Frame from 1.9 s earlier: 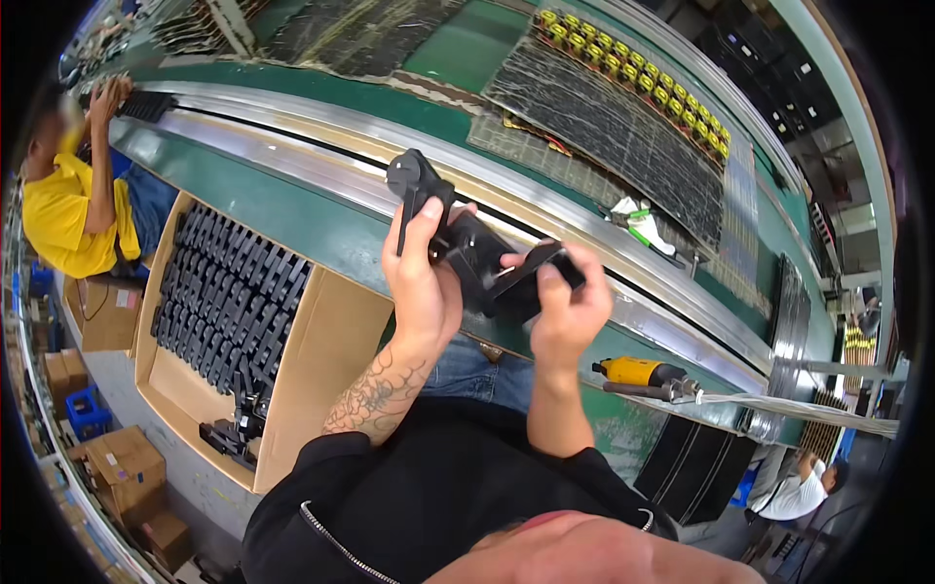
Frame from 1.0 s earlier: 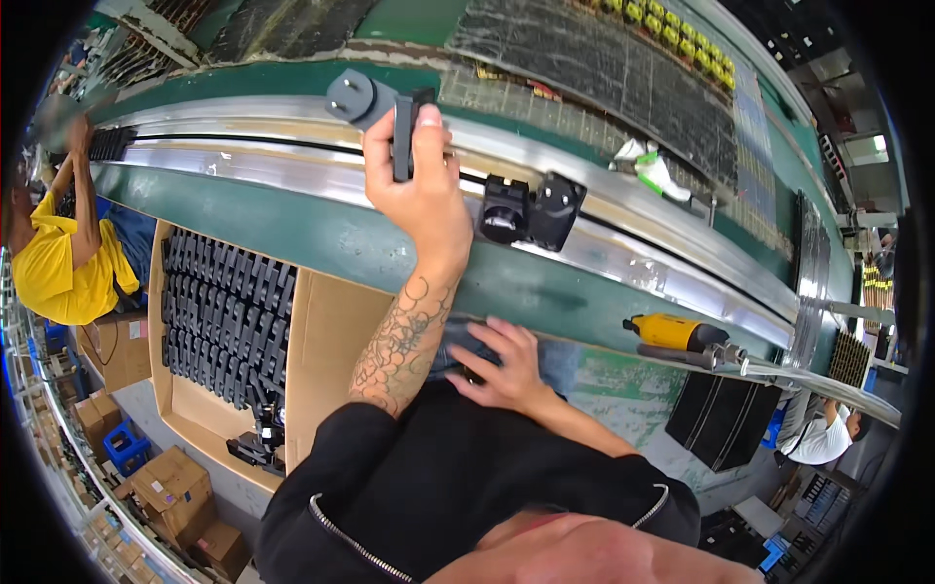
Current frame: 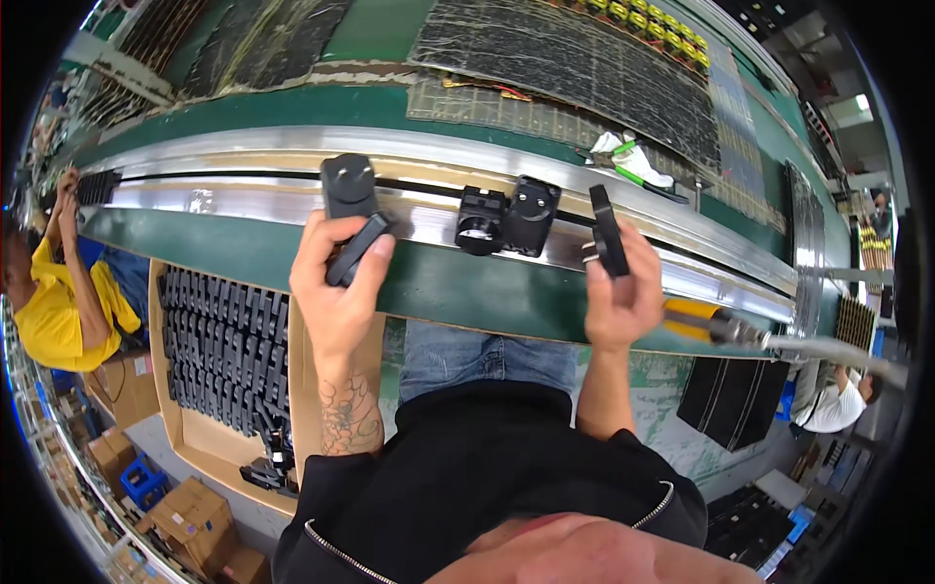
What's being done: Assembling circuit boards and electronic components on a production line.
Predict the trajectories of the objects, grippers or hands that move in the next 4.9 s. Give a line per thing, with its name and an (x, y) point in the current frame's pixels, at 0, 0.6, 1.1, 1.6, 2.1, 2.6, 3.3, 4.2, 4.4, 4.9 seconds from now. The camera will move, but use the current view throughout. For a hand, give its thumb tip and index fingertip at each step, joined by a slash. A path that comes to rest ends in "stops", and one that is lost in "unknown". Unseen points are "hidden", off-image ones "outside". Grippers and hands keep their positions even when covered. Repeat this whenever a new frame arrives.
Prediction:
black plastic plug housing: (530, 216) (530, 216) (530, 216) (530, 216) (530, 216) (530, 216) (530, 216) (495, 197) (455, 203) (224, 179)
black plastic plug housing: (481, 220) (481, 220) (481, 220) (481, 220) (450, 233) (443, 224) (450, 201) (450, 201) (409, 198) (202, 182)
black plastic plug housing: (606, 234) (574, 238) (575, 230) (576, 230) (576, 230) (576, 230) (576, 230) (536, 207) (501, 210) (252, 174)
black plastic plug housing: (349, 187) (384, 191) (388, 175) (384, 175) (348, 181) (389, 210) (644, 284) (572, 224) (546, 216) (282, 167)
black plastic plug housing: (358, 248) (391, 252) (400, 237) (384, 234) (357, 238) (375, 268) (529, 336) (393, 193) (364, 192) (182, 184)
left hand: (388, 246)/(374, 236) (416, 250)/(403, 235) (426, 237)/(413, 223) (397, 234)/(391, 220) (361, 230)/(357, 218) (368, 265)/(370, 240) (523, 367)/(534, 348) (518, 286)/(554, 262) (541, 276)/(552, 252) (306, 212)/(293, 196)
right hand: (582, 266)/(606, 248) (604, 227)/(605, 243) (580, 228)/(582, 212) (489, 261)/(504, 222) (446, 176)/(475, 191) (462, 175)/(467, 184) (645, 278)/(683, 235) (584, 223)/(576, 205) (636, 214)/(629, 192) (636, 222)/(633, 199)

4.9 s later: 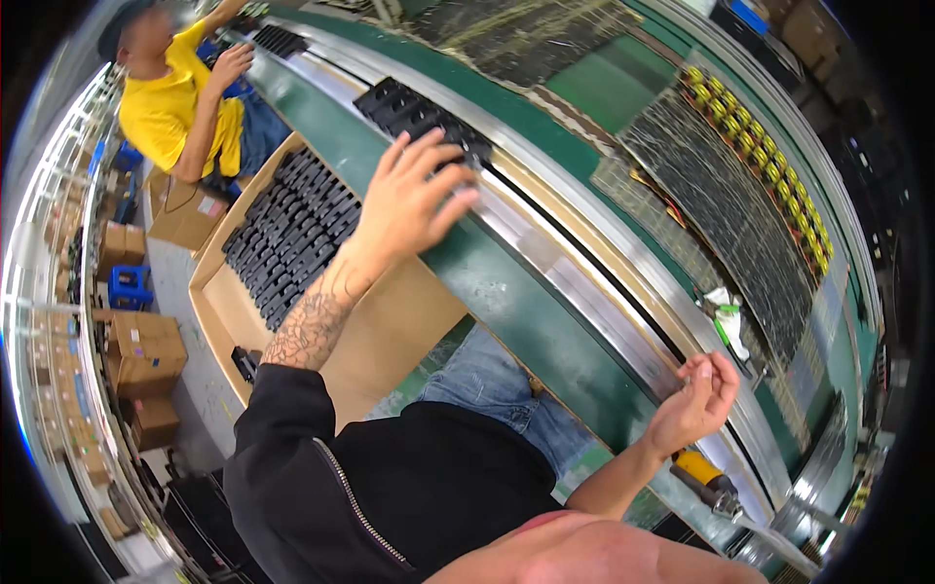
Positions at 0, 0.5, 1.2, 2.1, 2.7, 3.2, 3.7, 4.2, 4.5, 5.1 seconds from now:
black plastic plug housing: (424, 123) (319, 75) hidden hidden hidden hidden hidden hidden hidden hidden
black plastic plug housing: (402, 111) (304, 70) hidden hidden hidden hidden hidden hidden hidden hidden
black plastic plug housing: (447, 136) (333, 80) hidden hidden hidden hidden hidden hidden hidden hidden
black plastic plug housing: (472, 149) (346, 84) hidden hidden hidden hidden hidden hidden hidden hidden
black plastic plug housing: (380, 99) (292, 67) hidden hidden hidden hidden hidden hidden hidden hidden
black plastic plug housing: hidden hidden hidden (267, 323) (672, 353) (706, 374) (684, 366) (693, 360) stops
black plastic plug housing: hidden hidden hidden (264, 315) (609, 314) (611, 331) (629, 324) hidden hidden hidden
black plastic plug housing: hidden hidden hidden (256, 307) (607, 256) (611, 259) (606, 257) (618, 264) (607, 257) (632, 295)
black plastic plug housing: hidden hidden hidden (251, 298) (593, 242) (586, 251) (584, 250) (596, 260) (568, 213) (584, 257)
black plastic plug housing: hidden hidden hidden (240, 279) (575, 187) (591, 181) (619, 205) stops
left hand: (471, 197)/(468, 177) (321, 245)/(316, 228) (289, 382)/(274, 358) (270, 312)/(249, 291) (612, 318)/(640, 268) (629, 316)/(655, 272) (616, 361)/(638, 345) (585, 295)/(622, 242) (560, 252)/(566, 215) (572, 290)/(584, 256)
right hand: (707, 369)/(715, 350) (709, 357)/(717, 341) (709, 338)/(719, 331) (673, 358)/(688, 343) (640, 344)/(661, 314) (708, 369)/(731, 352) (672, 368)/(693, 349) (649, 294)/(644, 263) (634, 289)/(631, 278) (617, 286)/(631, 293)

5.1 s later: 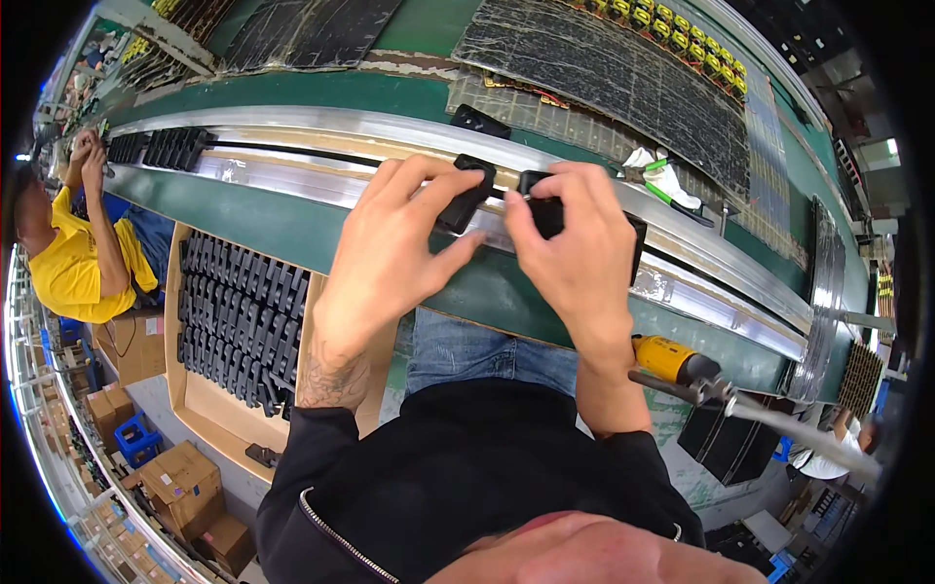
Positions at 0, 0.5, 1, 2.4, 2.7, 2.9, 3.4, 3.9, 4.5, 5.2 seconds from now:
black plastic plug housing: (633, 248) (633, 248) (633, 248) (435, 191) (291, 166) (271, 165) stops
black plastic plug housing: hidden (571, 230) (567, 234) (398, 178) (268, 164) (249, 165) stops
black plastic plug housing: (541, 204) (517, 213) (516, 214) (357, 178) (245, 164) (230, 164) stops
black plastic plug housing: (465, 194) (473, 200) (473, 200) (319, 178) (223, 168) (213, 165) stops
black plastic plug housing: (481, 123) (481, 123) (373, 113) (289, 175) (205, 169) stops
black plastic plug housing: hidden hidden hidden (251, 463) (251, 463) (251, 463) (250, 449) (255, 443) (352, 296) (419, 195)
black plastic plug housing: hidden hidden hidden (275, 471) (275, 471) (275, 471) (288, 455) (298, 443) (419, 351) (540, 224)
left hand: (473, 231)/(466, 193) (456, 129)/(466, 102) (379, 90)/(404, 90) (476, 236)/(462, 214) (337, 188)/(319, 165) (242, 275)/(224, 253) (291, 443)/(259, 429) (289, 433)/(263, 426) (423, 299)/(394, 257) (399, 219)/(423, 192)
right hand: (515, 205)/(535, 204) (534, 214)/(556, 204) (650, 281)/(653, 270) (689, 267)/(677, 254) (715, 253)/(702, 244) (739, 246)/(724, 244) (732, 202)/(721, 205) (706, 235)/(689, 220) (465, 373)/(424, 384) (536, 243)/(554, 222)

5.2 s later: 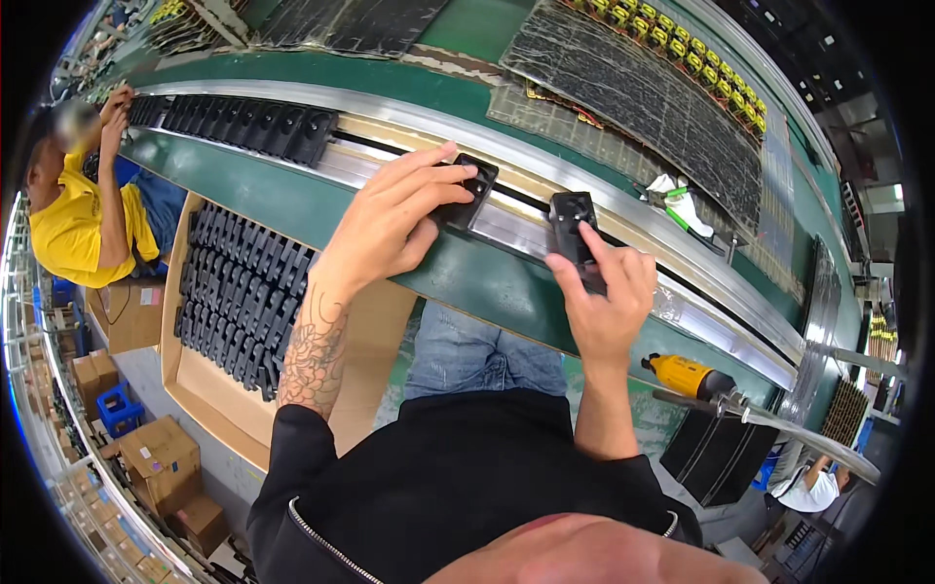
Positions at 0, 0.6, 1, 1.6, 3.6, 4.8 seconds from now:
black plastic plug housing: (465, 191) (449, 173) (347, 145) stops
black plastic plug housing: (576, 234) (493, 192) (377, 153) stops
left hand: (436, 212)/(465, 189) (475, 237)/(483, 194) (439, 332)/(430, 216) outside unknown
right hand: (565, 251)/(584, 233) (502, 322)/(494, 297) (710, 553)/outside outside (527, 305)/(520, 302) (528, 310)/(509, 308)

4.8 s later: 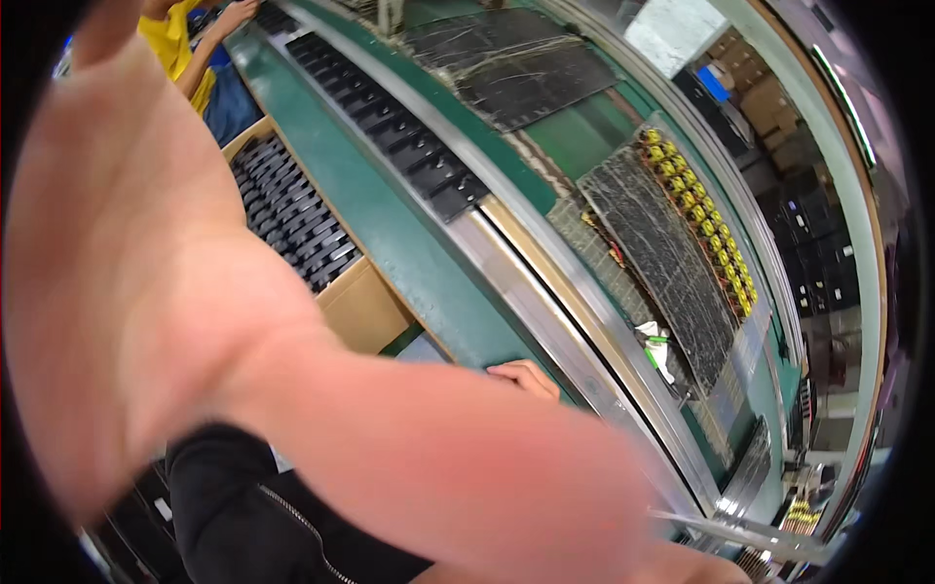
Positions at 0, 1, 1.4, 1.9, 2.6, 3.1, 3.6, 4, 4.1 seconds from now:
black plastic plug housing: hidden (228, 297) (225, 306) (185, 293) (385, 319) (578, 312) (565, 321) (572, 315) (573, 316)
black plastic plug housing: hidden hidden (227, 317) (190, 308) (399, 306) (590, 332) (598, 363) (607, 371) (607, 371)
black plastic plug housing: hidden hidden (218, 295) (171, 281) (414, 285) (605, 349) (608, 378) (621, 389) (615, 388)
left hand: (565, 209)/(597, 148) (230, 319)/(219, 277) (227, 333)/(213, 298) (197, 316)/(170, 286) (382, 324)/(394, 269) (548, 348)/(606, 286) (546, 342)/(585, 302) (563, 378)/(609, 349) (564, 381)/(612, 351)
right hand: (505, 383)/(492, 374) (532, 375)/(522, 365) (535, 376)/(524, 365) (519, 376)/(510, 366) (389, 355)/(413, 284) (575, 348)/(600, 361) (589, 369)/(605, 383) (599, 386)/(619, 392) (595, 383)/(618, 385)

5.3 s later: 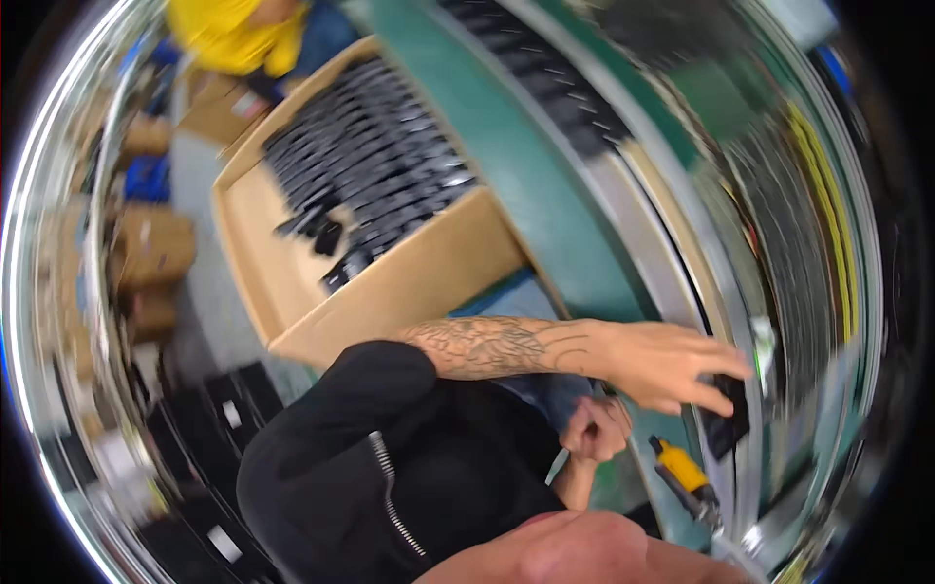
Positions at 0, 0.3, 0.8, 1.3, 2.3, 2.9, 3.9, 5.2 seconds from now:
black plastic plug housing: (327, 237) (327, 237) (322, 235) (631, 325) (707, 362) (719, 372) hidden (702, 418)
black plastic plug housing: hidden (297, 229) (312, 222) (655, 282) (714, 323) (722, 340) hidden (699, 392)
black plastic plug housing: hidden (277, 232) (294, 210) (697, 343) (752, 437) (732, 461) hidden hidden
bunch of black plastic plug housings: hidden (283, 198) (283, 198) hidden hidden hidden (321, 191) (356, 223)
left hand: (679, 398)/(715, 396) (434, 217)/(429, 180) (327, 240)/(312, 229) (617, 346)/(651, 312) (662, 370)/(708, 356) (671, 386)/(725, 363) (327, 204)/(310, 186) (360, 217)/(360, 173)
right hand: (584, 402)/(585, 401) (587, 368)/(579, 360) (585, 351)/(579, 339) (632, 329)/(712, 302) (737, 408)/(761, 408) (731, 453)/(743, 453) (594, 344)/(584, 333) (492, 316)/(502, 252)

